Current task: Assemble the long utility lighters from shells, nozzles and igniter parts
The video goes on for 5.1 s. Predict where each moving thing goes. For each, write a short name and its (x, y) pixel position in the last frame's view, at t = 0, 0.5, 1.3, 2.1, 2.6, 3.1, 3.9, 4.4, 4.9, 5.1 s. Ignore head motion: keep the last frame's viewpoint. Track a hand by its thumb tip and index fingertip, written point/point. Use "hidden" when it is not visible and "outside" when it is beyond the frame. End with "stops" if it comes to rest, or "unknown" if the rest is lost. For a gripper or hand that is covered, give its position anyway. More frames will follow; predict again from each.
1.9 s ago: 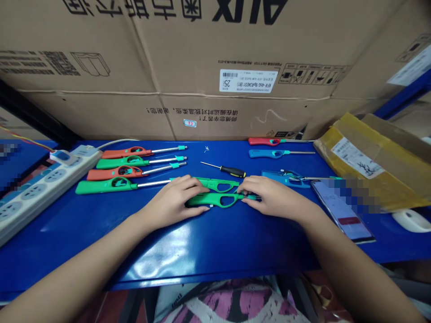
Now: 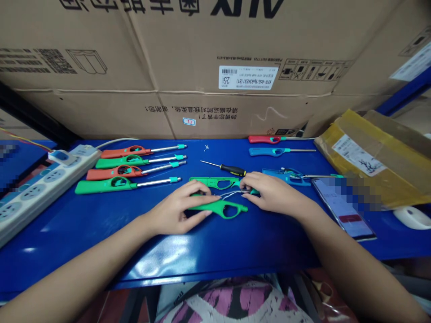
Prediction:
green lighter shell base half: (218, 208) (218, 212) (218, 215) (218, 215) (218, 215) (218, 215) (218, 215) (220, 217) (224, 215) (225, 215)
metal nozzle with wired igniter and fuel tank: (240, 192) (232, 190) (241, 192) (241, 191) (242, 193) (239, 192) (240, 195) (240, 196) (235, 197) (233, 196)
left hand: (208, 210)/(223, 197) (209, 217)/(221, 211) (202, 196)/(202, 195) (201, 196)/(201, 191) (200, 195)/(200, 192) (202, 191)/(201, 189) (204, 206)/(206, 202) (209, 232)/(211, 216) (213, 219)/(215, 207) (205, 195)/(208, 191)
right hand: (245, 194)/(243, 192) (236, 216)/(241, 213) (254, 195)/(255, 193) (254, 194)/(253, 192) (250, 199)/(252, 192) (245, 194)/(246, 195) (243, 198)/(246, 193) (239, 187)/(239, 184) (224, 191)/(224, 189) (222, 190)/(220, 191)

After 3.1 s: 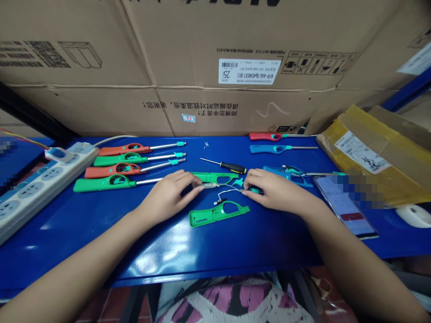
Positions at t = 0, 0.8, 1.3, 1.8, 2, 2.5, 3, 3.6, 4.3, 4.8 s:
metal nozzle with wired igniter and fuel tank: (240, 190) (240, 193) (240, 194) (235, 195) (233, 194) (241, 194) (244, 196) (248, 205) (237, 211) (238, 211)
left hand: (202, 189)/(201, 188) (204, 204)/(205, 200) (208, 230)/(211, 214) (213, 217)/(215, 206) (205, 193)/(208, 189) (200, 201)/(205, 198) (200, 200)/(209, 197) (208, 224)/(215, 217) (212, 223)/(212, 220) (212, 222)/(214, 220)
right hand: (245, 193)/(247, 193) (244, 196)/(247, 191) (239, 185)/(239, 182) (224, 189)/(225, 187) (222, 188)/(221, 189) (248, 190)/(244, 189) (256, 196)/(257, 196) (257, 205)/(260, 204) (230, 217)/(227, 218) (231, 217)/(228, 217)

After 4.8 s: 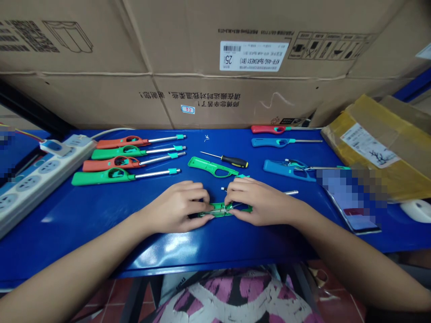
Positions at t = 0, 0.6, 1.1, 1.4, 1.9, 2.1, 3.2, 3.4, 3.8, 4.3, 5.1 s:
metal nozzle with wired igniter and fuel tank: (239, 205) (238, 206) (237, 204) (238, 202) (235, 199) (234, 198) (236, 204) stops
left hand: (212, 216)/(214, 214) (213, 212)/(218, 205) (212, 208)/(218, 203) (213, 206)/(215, 203) (214, 206)/(216, 200) (213, 202)/(220, 201) (213, 210)/(216, 207) (214, 211)/(216, 206) (213, 211)/(218, 206) (214, 212)/(216, 207) (214, 208)/(219, 207)
right hand: (232, 211)/(229, 211) (229, 210)/(227, 210) (230, 207)/(228, 208) (229, 207)/(229, 203) (227, 201)/(227, 201) (230, 202)/(226, 204) (229, 208)/(229, 207) (230, 206)/(232, 207) (228, 210)/(229, 210) (226, 206)/(229, 208) (224, 204)/(228, 206)

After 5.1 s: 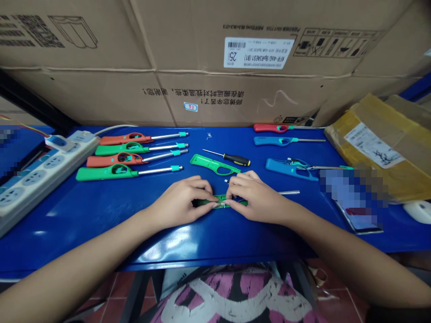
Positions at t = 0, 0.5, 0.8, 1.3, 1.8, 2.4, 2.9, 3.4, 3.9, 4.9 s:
green lighter shell base half: (223, 202) (225, 201) (227, 200) (225, 197) (222, 194) (223, 195) (222, 195) (218, 198) (214, 200) (214, 202)
metal nozzle with wired igniter and fuel tank: (238, 201) (240, 198) (247, 196) (247, 195) (247, 193) (247, 193) (247, 191) (245, 192) stops
left hand: (216, 205)/(221, 204) (216, 205)/(220, 202) (216, 203)/(219, 202) (213, 198)/(215, 199) (212, 196)/(215, 196) (213, 199)/(214, 197) (215, 203)/(215, 198) (203, 209)/(213, 192) (206, 211)/(218, 196) (208, 213)/(218, 199)
right hand: (226, 201)/(230, 203) (233, 189)/(233, 192) (247, 180)/(248, 183) (251, 196)/(251, 191) (260, 197)/(262, 195) (260, 196)/(263, 194) (258, 196)/(258, 191) (218, 202)/(215, 194) (216, 203)/(213, 202) (217, 205)/(217, 205)

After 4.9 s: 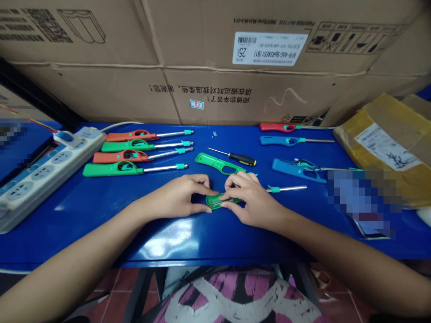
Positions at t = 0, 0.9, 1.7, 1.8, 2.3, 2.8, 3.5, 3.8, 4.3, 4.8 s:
green lighter shell base half: (220, 201) (226, 193) (224, 192) (224, 192) stops
left hand: (213, 212)/(223, 199) (215, 204)/(222, 193) (212, 198)/(220, 192) (211, 197)/(219, 192) (210, 197)/(219, 192) (213, 196)/(219, 191) (211, 196)/(216, 194) (211, 196)/(217, 193) (211, 196)/(217, 194) (211, 199)/(221, 198)
right hand: (222, 204)/(221, 204) (265, 192)/(264, 189) (265, 193)/(252, 192) (264, 196)/(251, 192) (258, 193)/(254, 198) (252, 191)/(252, 194) (250, 190)/(253, 194) (234, 194)/(234, 192) (231, 194)/(230, 198) (228, 198)/(226, 197)

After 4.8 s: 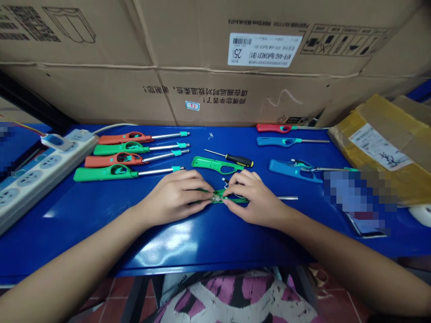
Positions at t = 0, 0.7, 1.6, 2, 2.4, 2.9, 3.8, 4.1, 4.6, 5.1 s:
left hand: (208, 203)/(218, 201) (209, 205)/(218, 201) (210, 204)/(217, 200) (210, 201)/(215, 199) (210, 202)/(215, 200) (210, 202)/(215, 194) (208, 199)/(210, 197) (207, 199)/(211, 195) (209, 201)/(215, 193) (212, 203)/(222, 192)
right hand: (225, 200)/(223, 199) (224, 199)/(224, 201) (224, 196)/(224, 199) (222, 198)/(224, 201) (222, 197)/(225, 199) (245, 175)/(244, 176) (249, 171)/(250, 174) (246, 178)/(245, 180) (231, 183)/(234, 184) (230, 192)/(232, 198)

